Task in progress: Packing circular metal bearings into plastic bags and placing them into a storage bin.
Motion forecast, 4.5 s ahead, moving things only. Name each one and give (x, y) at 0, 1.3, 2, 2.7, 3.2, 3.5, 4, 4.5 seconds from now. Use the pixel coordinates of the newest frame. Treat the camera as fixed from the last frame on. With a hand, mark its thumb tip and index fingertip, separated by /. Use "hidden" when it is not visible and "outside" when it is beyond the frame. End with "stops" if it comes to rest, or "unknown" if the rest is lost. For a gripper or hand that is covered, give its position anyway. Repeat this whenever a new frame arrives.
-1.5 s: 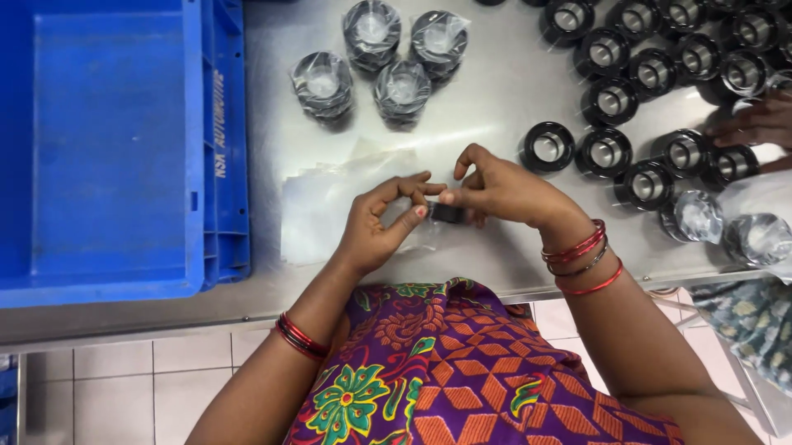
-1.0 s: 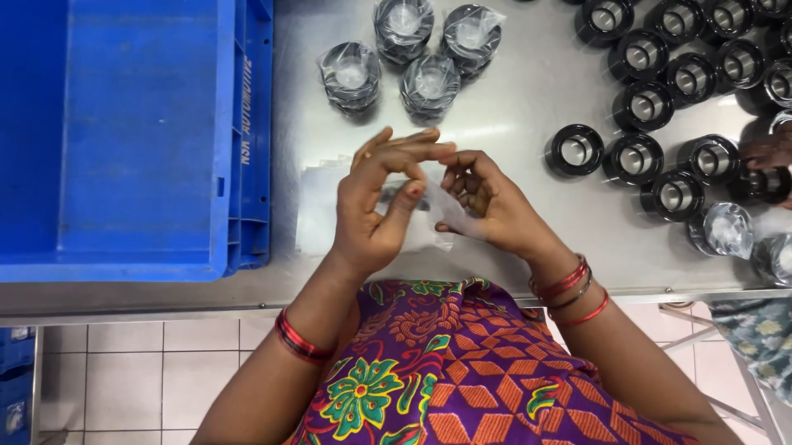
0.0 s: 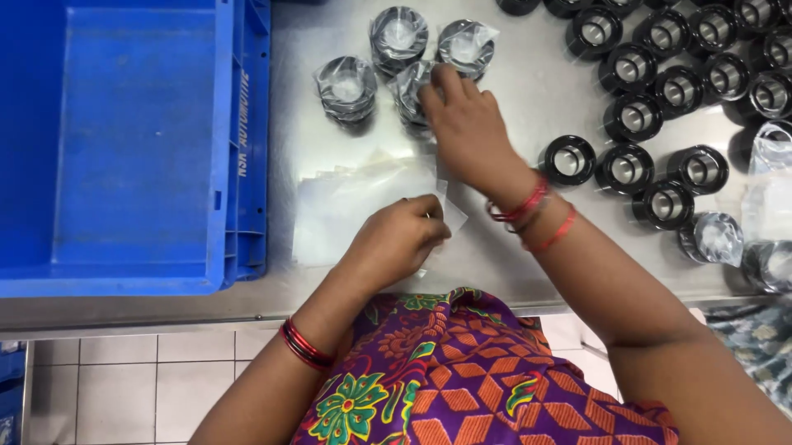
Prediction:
black metal bearing: (422, 89) (438, 82) stops
black metal bearing: (568, 161) (539, 195) (494, 182) (494, 192) (575, 139) (542, 127) stops
black metal bearing: (625, 169) (625, 169) (625, 169) (625, 169) (625, 169) (605, 160) (553, 212) (536, 224)
clear plastic bag: hidden (455, 217) (454, 198) (480, 215) (540, 147) (508, 133) stops
left hand: (432, 234)/(443, 230) (459, 201)/(454, 198) (470, 157)/(468, 157) (459, 229)/(456, 218) (413, 239)/(418, 234) (458, 235)/(464, 227) (486, 235)/(483, 221) (478, 222)/(478, 215)
right hand: (441, 123)/(427, 93) (528, 229)/(519, 171) (467, 233)/(464, 172) (476, 213)/(475, 202) (513, 183)/(552, 153) (577, 187)/(621, 151) (530, 242)/(562, 187) (543, 244)/(535, 191)

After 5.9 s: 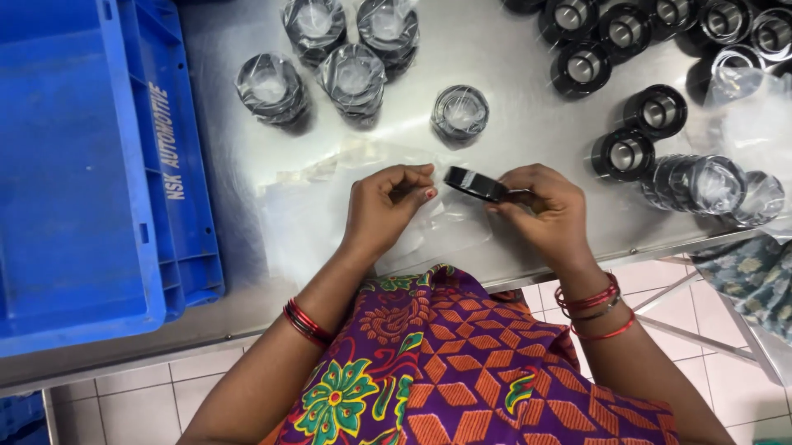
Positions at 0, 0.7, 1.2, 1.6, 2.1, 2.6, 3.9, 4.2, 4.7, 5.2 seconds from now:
black metal bearing: (460, 112) (460, 112) (460, 112) (460, 112) (460, 112) (460, 112) (460, 112) (460, 112) (410, 114) (425, 113)
black metal bearing: (475, 184) (386, 189) (416, 179) (456, 168) (448, 129) (448, 129) (448, 129) (448, 129) (415, 101) (428, 101)
black metal bearing: (582, 69) (582, 69) (582, 69) (582, 69) (563, 96) (523, 148) (443, 202) (452, 118) (406, 98) (401, 83)
black metal bearing: (505, 5) (505, 5) (505, 5) (505, 5) (505, 5) (505, 5) (505, 5) (505, 5) (505, 5) (513, 38)
clear plastic bag: (443, 213) (420, 199) (427, 191) (443, 173) (448, 128) (448, 128) (448, 128) hidden hidden hidden
clear plastic bag: hidden hidden hidden hidden (458, 241) (451, 216) (449, 203) (463, 111) hidden hidden
left hand: (427, 192)/(425, 186) (407, 178)/(405, 178) (432, 227)/(427, 222) (446, 209)/(442, 190) (459, 234)/(456, 226) (450, 210)/(450, 202) (430, 215)/(439, 194) (392, 195)/(387, 164) (433, 259)/(438, 238) (438, 207)/(436, 210)
right hand: (500, 205)/(502, 187) (432, 204)/(440, 144) (417, 195)/(423, 165) (460, 174)/(457, 161) (540, 108)/(558, 76) (514, 175)/(536, 99) (473, 196)/(456, 180) (490, 114)/(482, 97) (420, 140)/(430, 42) (502, 58)/outside

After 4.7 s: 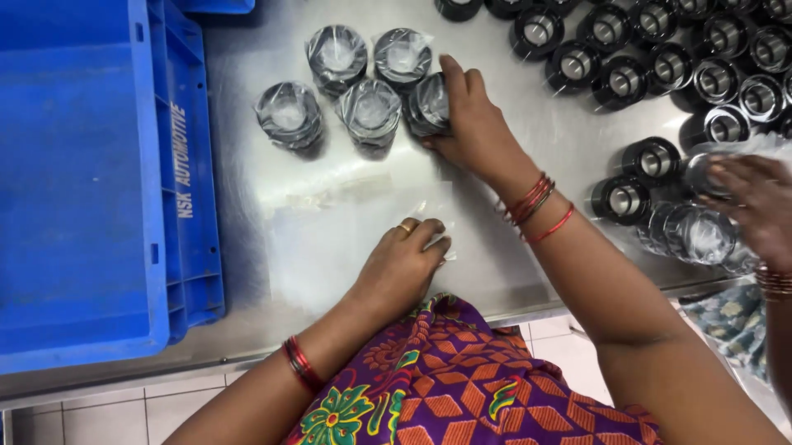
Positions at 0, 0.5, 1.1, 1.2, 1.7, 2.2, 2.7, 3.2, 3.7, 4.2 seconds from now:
black metal bearing: (433, 100) (437, 80) stops
black metal bearing: (537, 32) (523, 58) (447, 194) (410, 187) (361, 181) (433, 202) (472, 132) stops
black metal bearing: (573, 66) (573, 66) (573, 66) (573, 66) (573, 66) (573, 66) (573, 66) (526, 154) (426, 198) (461, 196)
clear plastic bag: (436, 235) (438, 227) (428, 206) (421, 202) (410, 194) (436, 212) (472, 132) stops
clear plastic bag: hidden hidden hidden hidden hidden hidden (434, 241) (441, 225) (434, 212) (462, 208)
left hand: (438, 262)/(444, 241) (444, 212)/(441, 215) (424, 190)/(424, 184) (421, 187)/(420, 183) (406, 162)/(400, 163) (429, 235)/(425, 221) (420, 249)/(425, 241) (440, 214)/(439, 214) (438, 204)/(434, 204) (439, 248)/(440, 238)
right hand: (429, 148)/(445, 57) (507, 78)/(561, 4) (448, 189)/(462, 164) (469, 187)/(463, 150) (426, 207)/(442, 148) (452, 208)/(443, 202) (505, 164)/(495, 102) (519, 194)/(523, 137) (472, 202)/(472, 179) (457, 212)/(458, 195)

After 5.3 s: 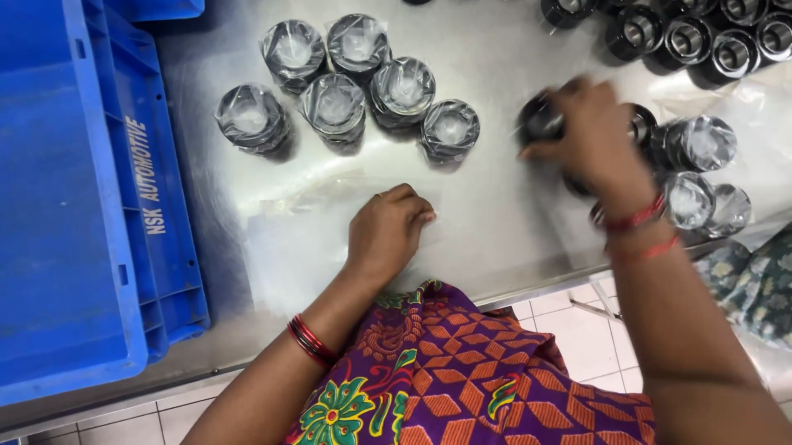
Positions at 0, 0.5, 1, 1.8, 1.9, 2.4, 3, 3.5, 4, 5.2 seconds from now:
black metal bearing: (543, 120) (456, 207) (417, 182) (453, 199) (503, 149) (477, 111) stops
black metal bearing: (607, 168) (607, 168) (607, 168) (607, 168) (607, 168) (607, 154) (490, 210) (491, 202) (412, 212) (445, 208)
clear plastic bag: (429, 229) (432, 217) (436, 198) (444, 210) (497, 151) hidden hidden hidden hidden hidden
clear plastic bag: hidden hidden hidden hidden hidden (438, 237) (434, 232) (432, 231) (422, 223) (439, 219)
left hand: (431, 215)/(429, 216) (432, 210)/(430, 204) (434, 167)/(431, 170) (429, 237)/(423, 222) (425, 236)/(422, 205) (435, 245)/(437, 237) (428, 227)/(431, 221) (427, 208)/(429, 207) (426, 210)/(424, 208) (426, 243)/(435, 222)
right hand: (528, 159)/(546, 96) (452, 213)/(466, 178) (431, 226)/(435, 151) (444, 203)/(439, 194) (492, 156)/(498, 137) (588, 170)/(620, 132) (487, 236)/(480, 181) (495, 232)/(490, 172) (460, 221)/(456, 186) (445, 215)/(432, 214)

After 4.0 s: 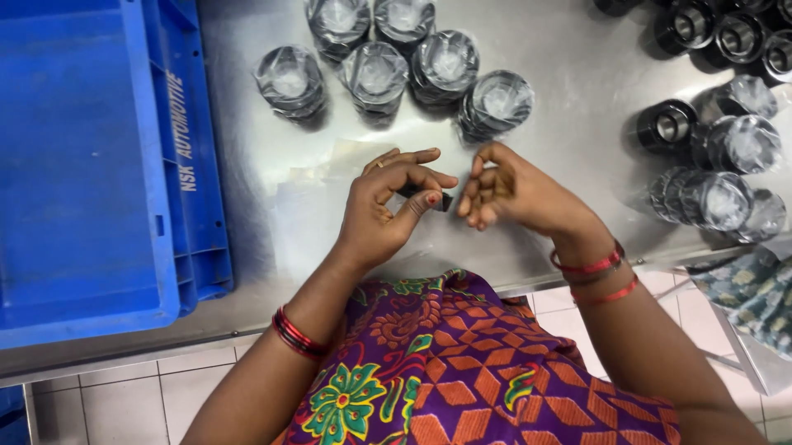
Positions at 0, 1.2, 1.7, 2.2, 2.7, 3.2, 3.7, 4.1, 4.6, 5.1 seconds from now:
black metal bearing: (374, 73) (374, 73) (374, 73) (374, 73) (374, 73) (374, 73) (374, 73) (374, 73) (348, 113) (352, 106)
black metal bearing: (427, 198) (458, 197) (445, 161) (445, 161) (445, 161) (445, 161) (445, 161) (445, 161) (445, 161) hidden
black metal bearing: (667, 126) (667, 126) (657, 117) (529, 187) (440, 220) (404, 230) (433, 216) (431, 188) (381, 248) (381, 248)
stack of bagged bearings: (291, 83) (291, 83) (291, 83) (291, 83) (291, 83) (291, 83) (291, 83) (291, 83) (277, 102) (280, 110)
clear plastic bag: (436, 210) (452, 207) (447, 151) (447, 151) (447, 151) (447, 151) (447, 151) hidden hidden hidden
clear plastic bag: hidden hidden (443, 241) (441, 228) (441, 231) (437, 227) (446, 224) (440, 176) hidden hidden
left hand: (440, 198)/(438, 196) (437, 232)/(447, 211) (438, 250)/(438, 243) (437, 212)/(437, 211) (437, 219)/(434, 215) (424, 216)/(423, 213) (422, 242)/(421, 228) (388, 194)/(406, 176) (306, 120)/(282, 66) (311, 117)/(288, 66)
right hand: (474, 210)/(470, 175) (458, 204)/(445, 202) (624, 136)/(645, 89) (518, 216)/(523, 153) (470, 221)/(475, 192) (449, 235)/(453, 184) (451, 221)/(439, 197) (429, 185)/(438, 166) (377, 153)/(321, 71) (381, 144)/(333, 57)

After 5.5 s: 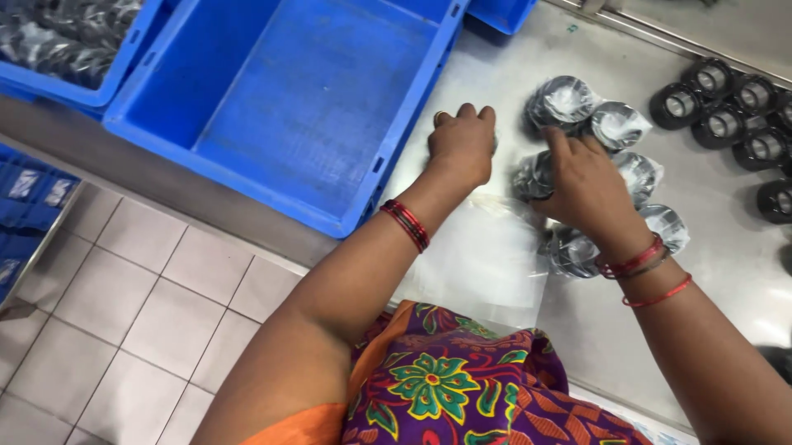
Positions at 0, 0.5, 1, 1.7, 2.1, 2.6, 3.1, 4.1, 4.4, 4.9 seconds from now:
black metal bearing: (542, 176) (593, 132) (315, 183) (368, 229) (354, 234) (310, 203) (355, 220) stops
stack of bagged bearings: (464, 142) (488, 135) (244, 159) (324, 229) (287, 237) (249, 213) (295, 216) stops
stack of bagged bearings: (561, 105) (561, 105) (561, 105) (561, 105) (561, 105) (561, 105) (561, 105) (400, 99) (352, 127) (352, 159)
stack of bagged bearings: (615, 126) (615, 126) (615, 126) (615, 126) (615, 126) (615, 126) (615, 126) (471, 93) (389, 128) (383, 160)
left hand: (476, 165)/(480, 122) (525, 159)/(490, 93) (242, 75)/(270, 128) (344, 185)/(348, 185) (343, 198)/(324, 190) (308, 228)/(307, 187) (539, 130)/(562, 82) (362, 18)/(405, 48) (332, 89)/(356, 98) (352, 99)/(358, 95)
right hand: (538, 205)/(546, 131) (532, 174)/(554, 94) (320, 146)/(306, 142) (382, 245)/(346, 185) (363, 247)/(349, 190) (307, 235)/(319, 123) (625, 189)/(682, 109) (428, 140)/(463, 43) (370, 125)/(380, 89) (402, 154)/(385, 106)

